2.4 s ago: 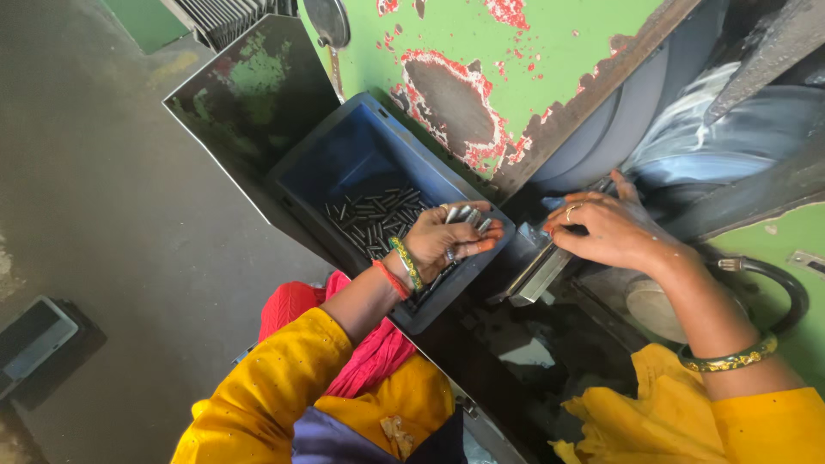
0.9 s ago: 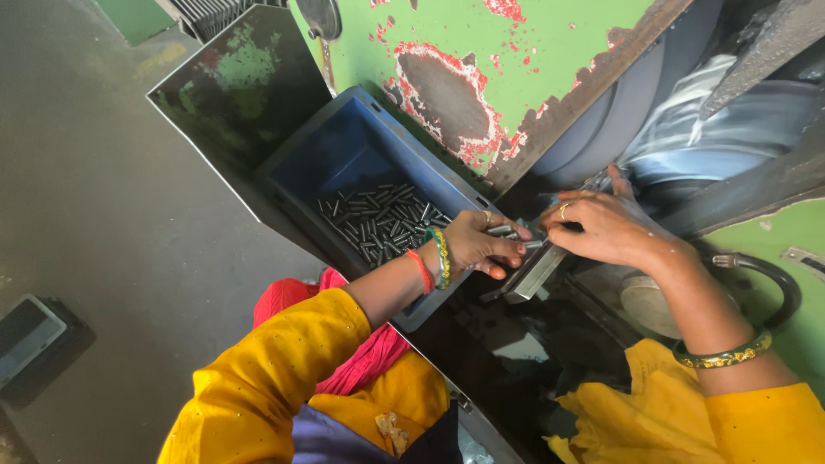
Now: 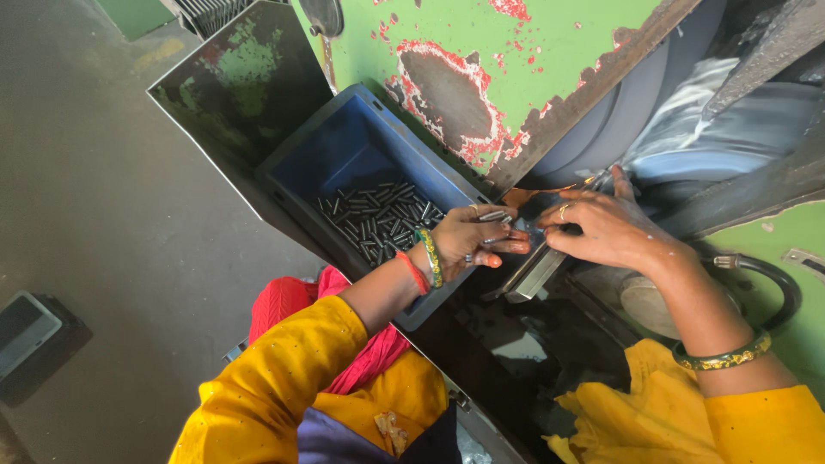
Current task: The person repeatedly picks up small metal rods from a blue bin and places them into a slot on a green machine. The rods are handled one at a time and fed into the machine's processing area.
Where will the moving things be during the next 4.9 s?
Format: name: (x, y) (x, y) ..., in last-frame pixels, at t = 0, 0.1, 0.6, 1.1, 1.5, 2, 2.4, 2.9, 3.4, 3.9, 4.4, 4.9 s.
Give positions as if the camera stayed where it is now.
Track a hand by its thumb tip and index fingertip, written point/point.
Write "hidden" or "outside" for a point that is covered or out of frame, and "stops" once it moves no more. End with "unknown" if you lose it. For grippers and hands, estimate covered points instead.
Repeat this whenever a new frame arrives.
handful of small metal rods: (490, 226) (486, 225) (463, 217) (515, 234) (501, 244) (520, 245) (509, 235) (446, 238) (514, 245) (487, 225) (501, 236) hidden
left hand: (504, 224)/(515, 214) (501, 223)/(510, 214) (468, 218)/(479, 204) (543, 250)/(539, 243) (507, 222)/(528, 225) (533, 255)/(531, 246) (516, 210)/(530, 219) (439, 231)/(450, 219) (529, 259)/(527, 247) (483, 212)/(494, 203) (499, 234)/(509, 222) (535, 228)/(536, 223)
right hand: (550, 241)/(545, 228) (553, 240)/(548, 230) (559, 234)/(553, 229) (560, 227)/(556, 220) (550, 244)/(542, 229) (560, 231)/(553, 226) (545, 245)/(545, 235) (553, 237)/(553, 231) (555, 230)/(552, 225) (549, 247)/(542, 235) (550, 237)/(548, 230) (537, 251)/(547, 224)

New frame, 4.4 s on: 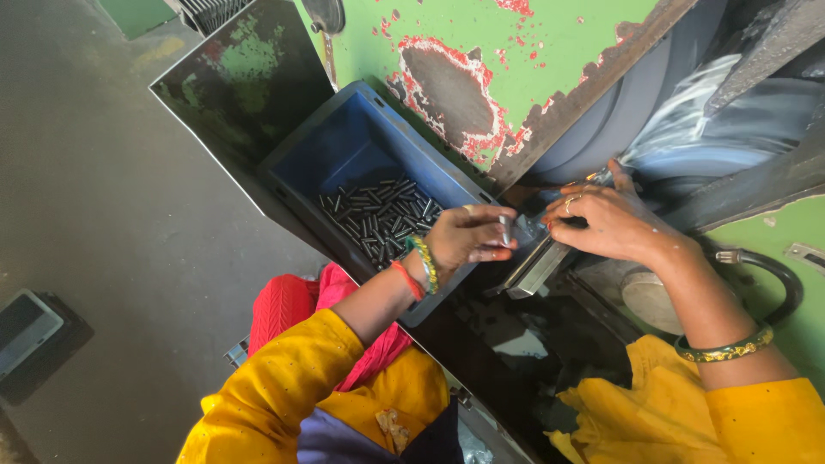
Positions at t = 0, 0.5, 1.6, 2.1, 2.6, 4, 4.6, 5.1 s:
handful of small metal rods: hidden hidden hidden hidden hidden hidden (420, 224) (521, 230)
left hand: (501, 229)/(511, 217) (537, 222)/(538, 217) (530, 260)/(540, 229) (535, 210)/(538, 196) (431, 269)/(408, 233) (441, 223)/(430, 219) (421, 200)/(436, 209) (540, 238)/(535, 234)
right hand: (552, 232)/(549, 225) (539, 246)/(548, 219) (558, 225)/(553, 221) (547, 244)/(548, 223) (554, 229)/(547, 220) (555, 233)/(547, 222) (557, 229)/(552, 221) (554, 225)/(555, 213)

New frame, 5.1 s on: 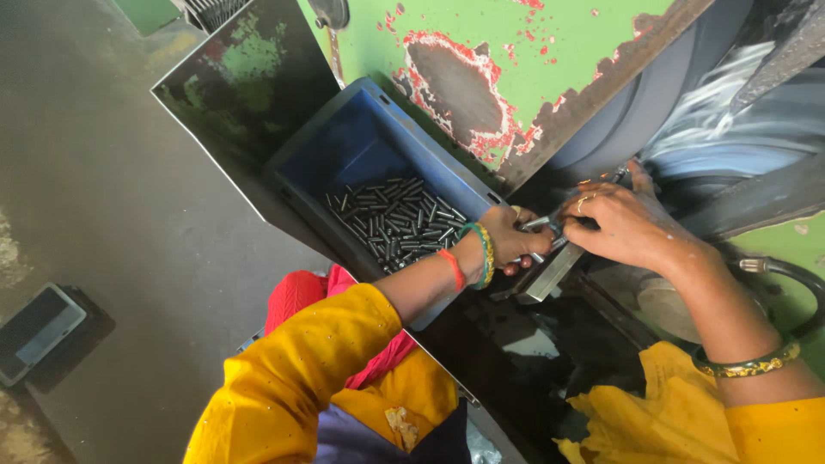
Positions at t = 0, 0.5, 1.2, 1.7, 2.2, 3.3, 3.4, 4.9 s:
handful of small metal rods: (535, 235) (525, 238) (431, 194) (516, 243) (527, 252) (485, 234) (493, 231) (508, 251)
left hand: (554, 244)/(550, 239) (533, 212)/(553, 229) (436, 169)/(447, 174) (530, 227)/(540, 226) (548, 235)/(551, 235) (490, 219)/(503, 211) (496, 219)/(509, 207) (514, 238)/(523, 232)
right hand: (570, 230)/(571, 218) (562, 249)/(565, 233) (568, 245)/(559, 230) (570, 237)/(569, 226) (560, 244)/(557, 225) (569, 235)/(563, 229) (570, 235)/(564, 229) (574, 233)/(571, 225)

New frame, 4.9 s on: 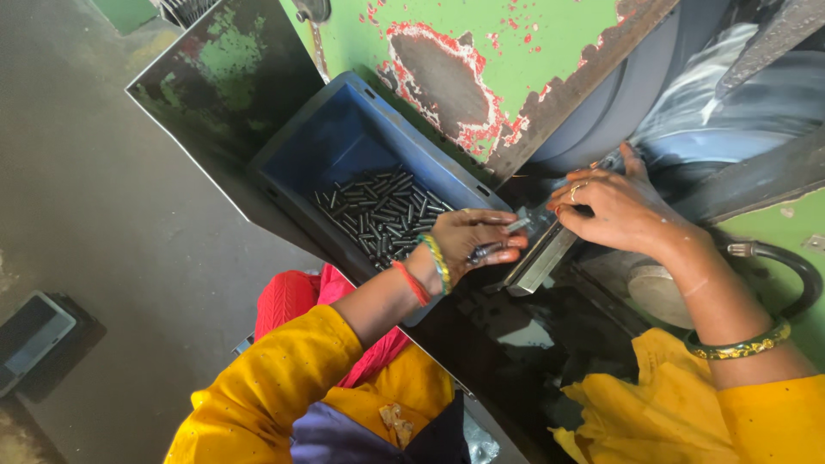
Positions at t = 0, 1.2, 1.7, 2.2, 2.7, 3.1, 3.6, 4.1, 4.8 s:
handful of small metal rods: (496, 240) (469, 231) (526, 225) (526, 222) (526, 230) (524, 242) (510, 234) (496, 226) (506, 225)
left hand: (502, 227)/(512, 220) (481, 238)/(489, 225) (542, 239)/(537, 225) (546, 235)/(540, 230) (522, 224)/(533, 214) (521, 241)/(523, 234) (525, 219)/(541, 213) (505, 230)/(513, 211) (515, 237)/(524, 205)
right hand: (562, 220)/(559, 212) (558, 224)/(555, 215) (560, 217)/(556, 210) (561, 218)/(558, 205) (549, 234)/(550, 214) (560, 223)/(551, 214) (548, 241)/(552, 215) (563, 222)/(557, 212) (561, 227)/(556, 215)

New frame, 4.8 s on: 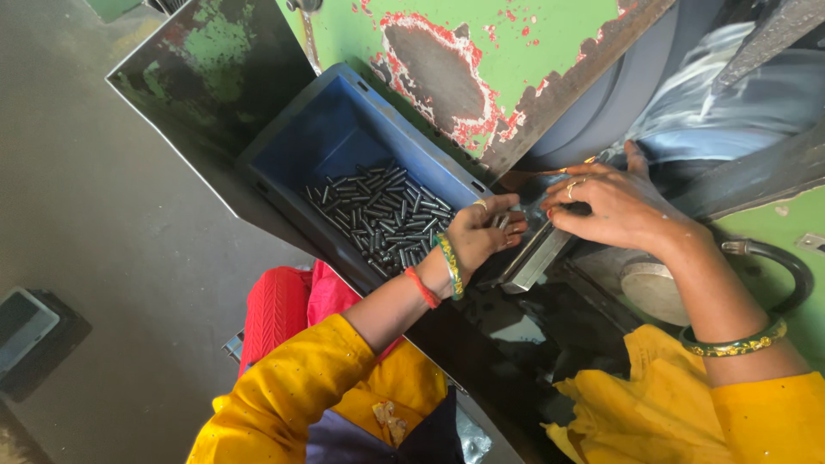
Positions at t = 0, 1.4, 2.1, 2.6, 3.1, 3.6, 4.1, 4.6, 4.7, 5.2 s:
handful of small metal rods: hidden hidden hidden hidden hidden hidden (422, 218) (499, 220) (517, 225) (524, 219)
left hand: (508, 233)/(517, 201) (522, 218)/(542, 196) (385, 272)/(379, 229) (384, 252)/(378, 209) (387, 258)/(385, 219) (405, 231)/(404, 220) (425, 199)/(443, 199) (493, 225)/(508, 215) (515, 231)/(527, 218) (519, 216)/(533, 207)
right hand: (555, 223)/(549, 211) (540, 236)/(544, 213) (548, 212)/(541, 209) (546, 213)/(542, 209) (544, 211)/(543, 210) (547, 213)/(545, 211) (554, 214)/(551, 209) (553, 211)/(551, 206) (554, 211)/(552, 206) (546, 232)/(544, 215)

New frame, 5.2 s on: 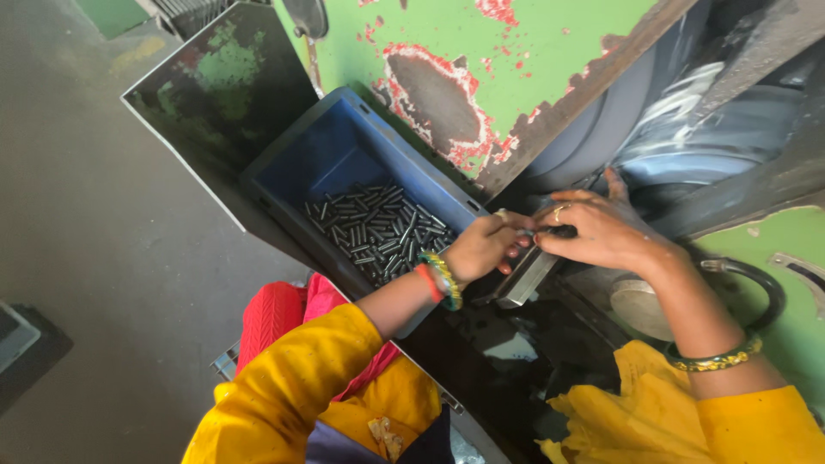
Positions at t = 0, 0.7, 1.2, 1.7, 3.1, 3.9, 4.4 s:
left hand: (518, 233)/(530, 225) (503, 235)/(508, 224) (526, 245)/(537, 233) (508, 250)/(517, 224) (506, 227)/(513, 195) (443, 249)/(413, 213) (439, 241)/(421, 218)
right hand: (544, 248)/(541, 232) (547, 229)/(543, 225) (551, 221)/(545, 218) (542, 240)/(536, 233) (533, 254)/(529, 245) (531, 242)/(530, 232) (535, 241)/(531, 231)

